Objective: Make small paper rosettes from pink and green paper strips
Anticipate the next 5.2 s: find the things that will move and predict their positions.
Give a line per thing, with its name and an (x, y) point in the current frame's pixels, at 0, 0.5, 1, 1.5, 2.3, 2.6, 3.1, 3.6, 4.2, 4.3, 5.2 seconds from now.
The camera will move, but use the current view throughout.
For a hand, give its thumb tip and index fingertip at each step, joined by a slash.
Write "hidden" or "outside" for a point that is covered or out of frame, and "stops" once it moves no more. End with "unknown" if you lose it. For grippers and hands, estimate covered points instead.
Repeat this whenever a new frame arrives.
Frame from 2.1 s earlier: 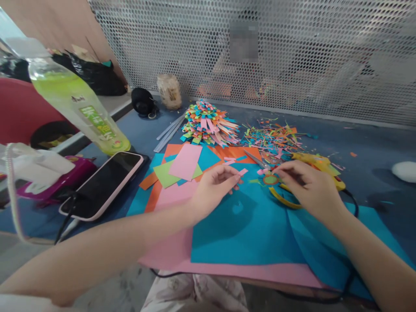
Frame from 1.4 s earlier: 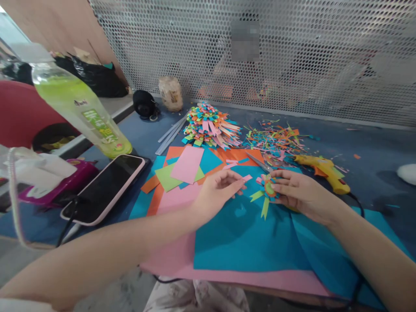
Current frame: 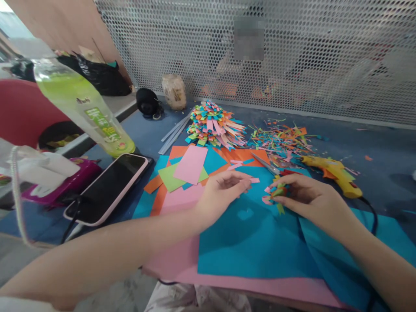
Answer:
small multicolored paper rosette with green tails: (276, 191) (281, 191) (280, 193) (277, 191) (272, 197) (272, 197) (271, 197) (271, 197) (272, 199) stops
small pink paper strip: (254, 180) (254, 181) (256, 183) (256, 183) (255, 190) (257, 191) (257, 193) (257, 193) (257, 193) (256, 193) (256, 197)
left hand: (251, 181)/(253, 182) (253, 182)/(252, 183) (255, 184)/(257, 185) (253, 184)/(256, 182) (260, 192)/(260, 190) (260, 193)/(260, 192) (261, 193)/(261, 188) (262, 192)/(262, 188) (259, 183)/(264, 183) (258, 181)/(265, 183) (256, 181)/(264, 188)

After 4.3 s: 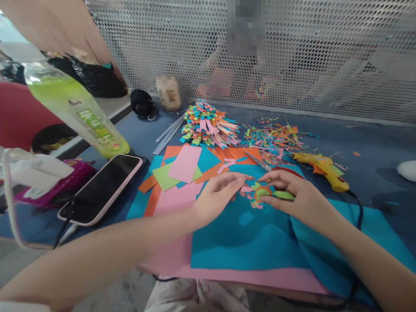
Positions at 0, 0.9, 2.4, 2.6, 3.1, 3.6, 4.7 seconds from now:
small multicolored paper rosette with green tails: (261, 194) (261, 196) (252, 186) (252, 184) (249, 182) (242, 176) (240, 176)
small pink paper strip: (246, 189) (246, 192) (241, 185) (241, 184) (239, 183) (232, 177) (231, 176)
yellow hot glue gun: (322, 166) (322, 166) (322, 166) (322, 163) (336, 144) (324, 148) (298, 160)
left hand: (247, 177)/(255, 179) (245, 177)/(254, 183) (257, 191)/(246, 185) (253, 188)/(246, 184) (251, 185)/(242, 182) (243, 176)/(236, 177) (244, 174)/(237, 180)
right hand: (261, 198)/(260, 182) (262, 200)/(259, 184) (304, 158)/(314, 150) (308, 166)/(338, 168) (325, 156)/(353, 152) (306, 170)/(352, 148) (303, 174)/(314, 172)

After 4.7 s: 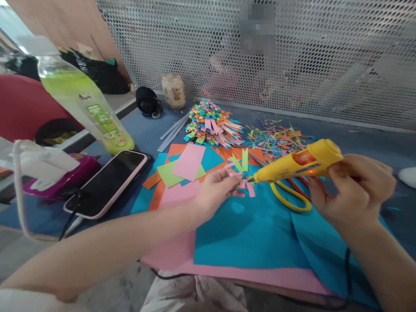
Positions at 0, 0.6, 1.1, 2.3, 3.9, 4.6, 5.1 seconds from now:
small multicolored paper rosette with green tails: (245, 175) (244, 175) (243, 174) (242, 174) (239, 171) (247, 176) (254, 182)
yellow hot glue gun: (306, 161) (307, 163) (308, 163) (308, 167) (325, 159) (328, 170) (328, 170)
left hand: (249, 173)/(241, 179) (247, 173)/(240, 179) (246, 172)/(239, 178) (244, 172)/(239, 176) (240, 169)/(235, 174) (248, 172)/(240, 180) (253, 177)/(246, 181)
right hand: (307, 176)/(320, 174) (307, 176)/(319, 178) (312, 173)/(322, 179) (316, 175)/(321, 182) (313, 163)/(332, 160) (273, 179)/(283, 166) (257, 204)/(270, 189)

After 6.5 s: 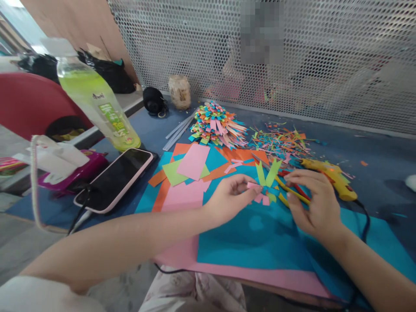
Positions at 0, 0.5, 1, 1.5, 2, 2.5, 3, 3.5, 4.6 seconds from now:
small multicolored paper rosette with green tails: (265, 190) (272, 199) (282, 186) (282, 198) (278, 203) (277, 207) (279, 206) (282, 207) (271, 205)
left hand: (265, 186)/(259, 191) (267, 186)/(267, 199) (247, 170)/(247, 172) (262, 208)/(274, 200) (265, 207)/(278, 206) (267, 207)/(276, 208) (265, 208)/(281, 197) (261, 205)/(283, 206) (264, 200)/(272, 177)
right hand: (283, 194)/(284, 180) (281, 198)/(270, 192) (282, 190)/(277, 189) (278, 201)/(274, 198) (283, 209)/(275, 205) (283, 209)/(276, 205) (281, 208)/(274, 205) (281, 207)/(276, 204) (275, 209)/(275, 212)

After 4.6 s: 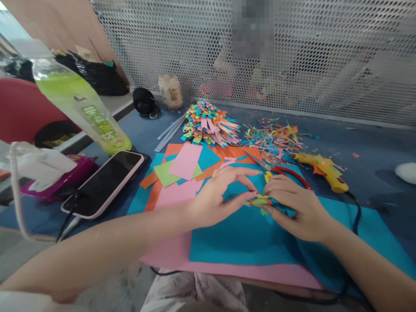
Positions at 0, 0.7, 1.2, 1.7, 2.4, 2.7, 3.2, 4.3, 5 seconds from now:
small multicolored paper rosette with green tails: (261, 201) (260, 201) (259, 202) (259, 202) (257, 198) (257, 194) (255, 194) (264, 183) (262, 189)
left hand: (253, 196)/(259, 173) (248, 190)/(255, 162) (251, 195)/(256, 171) (252, 194)/(256, 175) (245, 188)/(242, 171) (253, 200)/(245, 172) (256, 197)/(246, 174) (249, 188)/(251, 173) (251, 195)/(250, 165)
right hand: (266, 205)/(265, 208) (266, 202)/(262, 205) (264, 205)/(261, 209) (264, 205)/(262, 209) (275, 195)/(260, 192) (276, 195)/(264, 189) (275, 195)/(262, 186) (262, 189)/(263, 199) (261, 195)/(262, 204)

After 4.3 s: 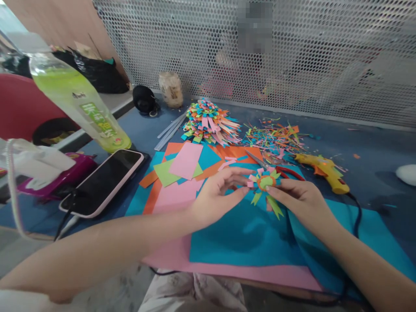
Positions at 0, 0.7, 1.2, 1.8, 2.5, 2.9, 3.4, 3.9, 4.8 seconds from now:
small multicolored paper rosette with green tails: (265, 184) (263, 190) (256, 204) (257, 201) (257, 201) (257, 201) (267, 183) (250, 197) (249, 209)
left hand: (250, 189)/(252, 174) (252, 195)/(251, 165) (251, 184)/(248, 167) (251, 187)/(247, 167) (250, 186)/(245, 175) (250, 185)/(244, 176) (241, 169)/(229, 155) (235, 165)/(235, 160) (231, 169)/(238, 156)
right hand: (263, 189)/(264, 199) (262, 196)/(263, 204) (259, 207)/(261, 219) (259, 205)/(259, 215) (258, 204)/(267, 219) (258, 204)/(268, 219) (267, 188)/(270, 200) (263, 199)/(249, 192) (317, 159)/(331, 160)

